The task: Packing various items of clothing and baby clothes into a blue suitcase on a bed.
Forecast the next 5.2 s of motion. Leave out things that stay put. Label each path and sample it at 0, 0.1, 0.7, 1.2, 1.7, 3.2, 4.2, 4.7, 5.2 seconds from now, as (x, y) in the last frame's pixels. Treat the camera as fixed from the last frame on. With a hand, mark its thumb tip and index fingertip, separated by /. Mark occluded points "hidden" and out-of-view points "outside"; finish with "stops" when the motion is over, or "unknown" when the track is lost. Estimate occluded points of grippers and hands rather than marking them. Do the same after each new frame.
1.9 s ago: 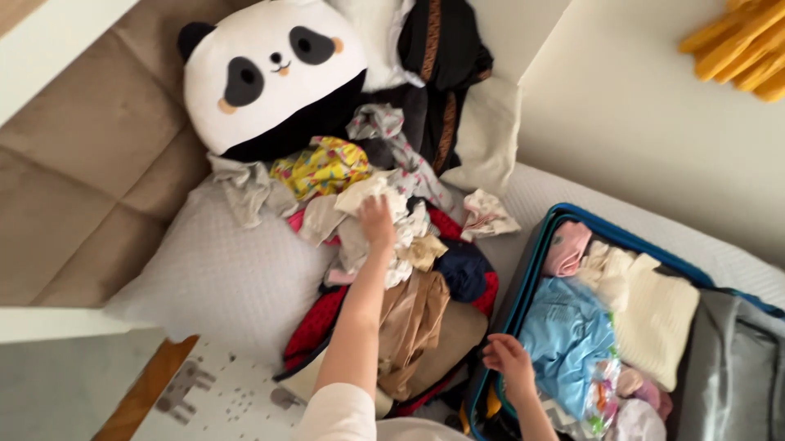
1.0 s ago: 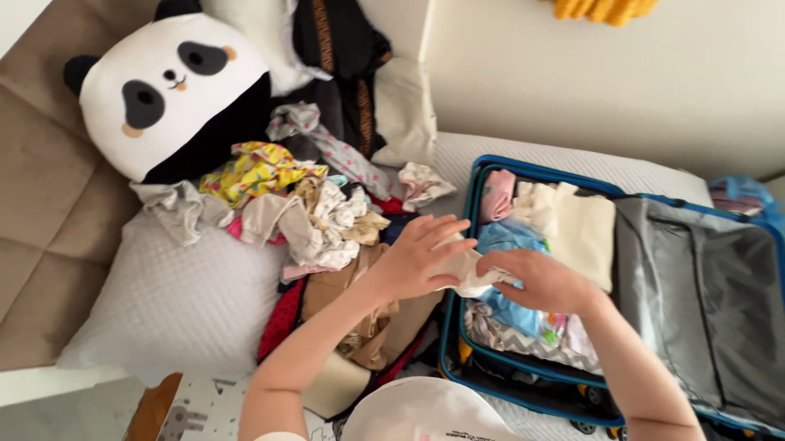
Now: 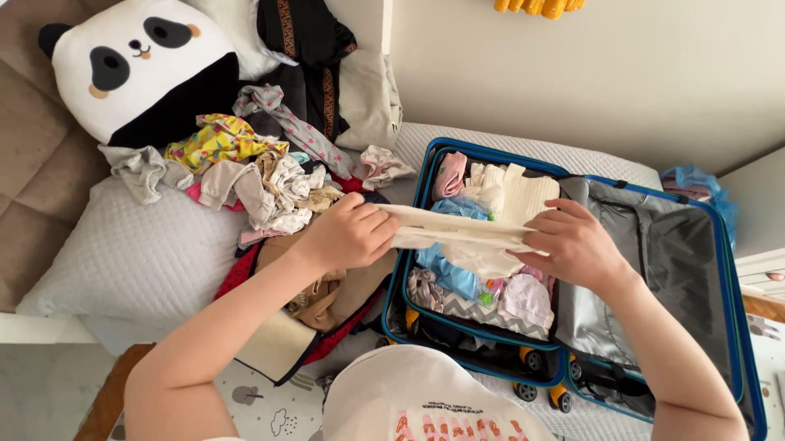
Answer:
cream baby shorts: (466, 239) (467, 240) (483, 214) (468, 280) (446, 228) (456, 187) stops
light beige baby pants: (235, 187) (235, 187) (235, 187) (235, 187) (235, 187) (235, 187) (232, 197) (239, 205) (296, 276)
left hand: (394, 232)/(389, 222) (404, 236)/(405, 224) (437, 198)/(431, 177) (468, 227)/(462, 188) (428, 225)/(435, 216) (370, 262)/(365, 261) (284, 232)/(266, 211) (225, 210)/(223, 196) (375, 295)/(379, 276)
right hand: (514, 251)/(523, 237) (512, 252)/(516, 236) (540, 200)/(553, 170) (479, 253)/(482, 232) (464, 213)/(491, 179) (483, 230)/(484, 223) (389, 257)/(387, 253) (364, 245)/(362, 241) (368, 299)/(364, 259)

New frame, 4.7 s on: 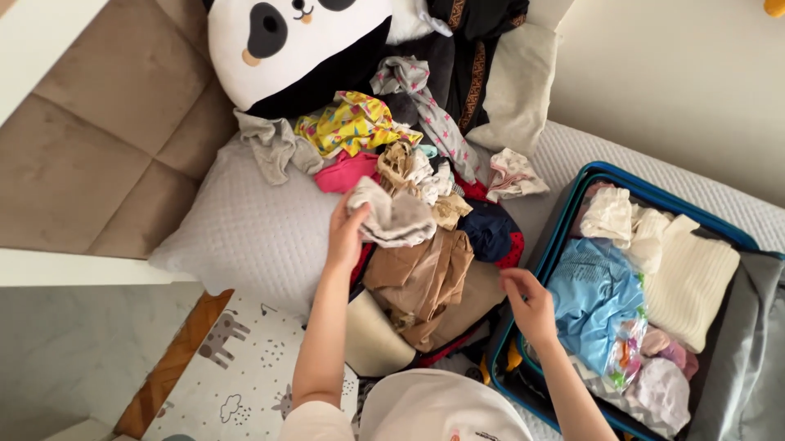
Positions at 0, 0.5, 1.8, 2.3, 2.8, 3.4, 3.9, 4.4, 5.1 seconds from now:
light beige baby pants: (392, 216) (488, 355) outside outside outside outside outside outside (653, 354)
left hand: (365, 206)/(360, 186) (530, 359)/(535, 335) (596, 381)/(598, 382) (630, 440)/(607, 412) (629, 414)/(610, 407) (603, 434)/(609, 384) outside/(612, 422) outside/(588, 429) (554, 404)/(554, 396)
right hand: (508, 281)/(504, 273) (525, 366)/(542, 330) (739, 428)/(734, 421) (777, 440)/(772, 431) (661, 432)/(669, 414) outside (723, 421)/(767, 404) outside/(582, 439) (616, 373)/(617, 364)

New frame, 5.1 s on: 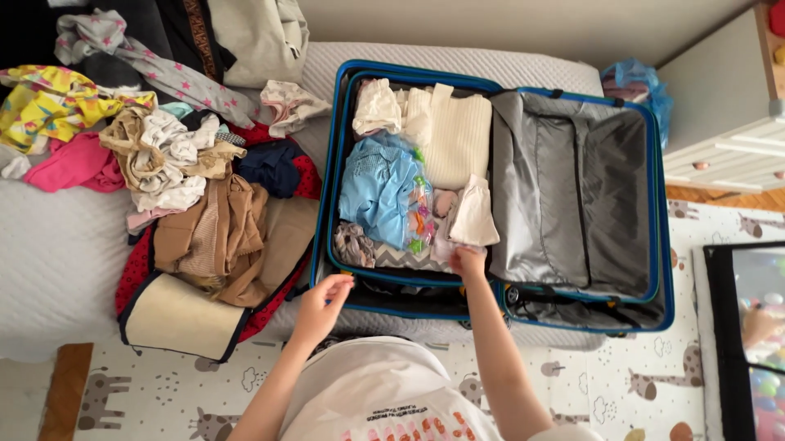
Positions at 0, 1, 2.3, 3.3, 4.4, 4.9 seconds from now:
white baby bodysuit with 'little' print: (172, 196) (172, 196) (182, 200) (292, 239) (341, 186) (332, 241)
left hand: (348, 284)/(351, 278) (296, 289)/(289, 276) (186, 202)/(191, 202) (274, 223)/(283, 215) (269, 262)/(267, 253) (265, 206)/(258, 186)
right hand: (458, 244)/(459, 236) (447, 210)/(460, 198) (333, 223)/(332, 216) (298, 234)/(293, 204) (386, 198)/(379, 186) (373, 185)/(372, 164)

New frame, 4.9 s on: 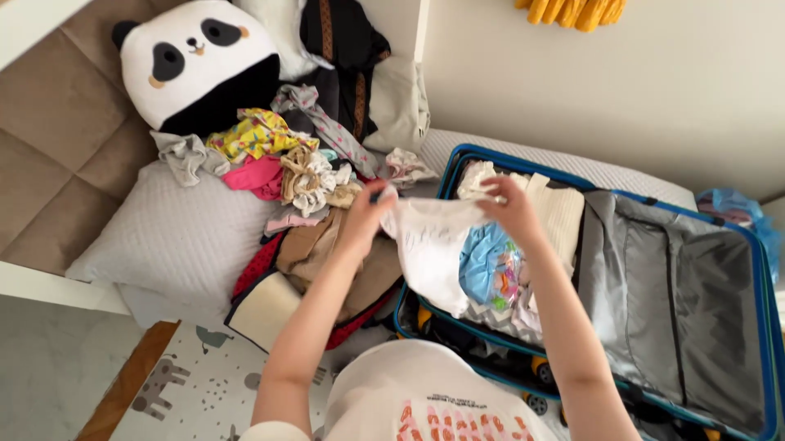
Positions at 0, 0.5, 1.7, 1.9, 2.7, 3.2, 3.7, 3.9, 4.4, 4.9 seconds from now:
white baby bodysuit with 'little' print: (434, 245) (436, 200) (454, 186) (452, 194) (448, 256) (470, 309) (461, 263) (459, 269) (459, 263) (494, 280)
left hand: (392, 202)/(388, 189) (390, 153)/(396, 135) (412, 147)/(408, 130) (408, 158)/(399, 131) (420, 263)/(424, 258) (435, 293)/(438, 282) (420, 279)/(424, 271) (413, 288)/(415, 278) (447, 303)/(430, 278) (470, 270)/(475, 264)
right hand: (480, 206)/(482, 191) (502, 182)/(503, 170) (533, 145)/(530, 143) (529, 162)/(527, 161) (472, 281)/(472, 271) (503, 321)/(506, 303) (475, 307)/(481, 295) (472, 313)/(478, 302) (470, 306)/(479, 293) (522, 314)/(520, 296)

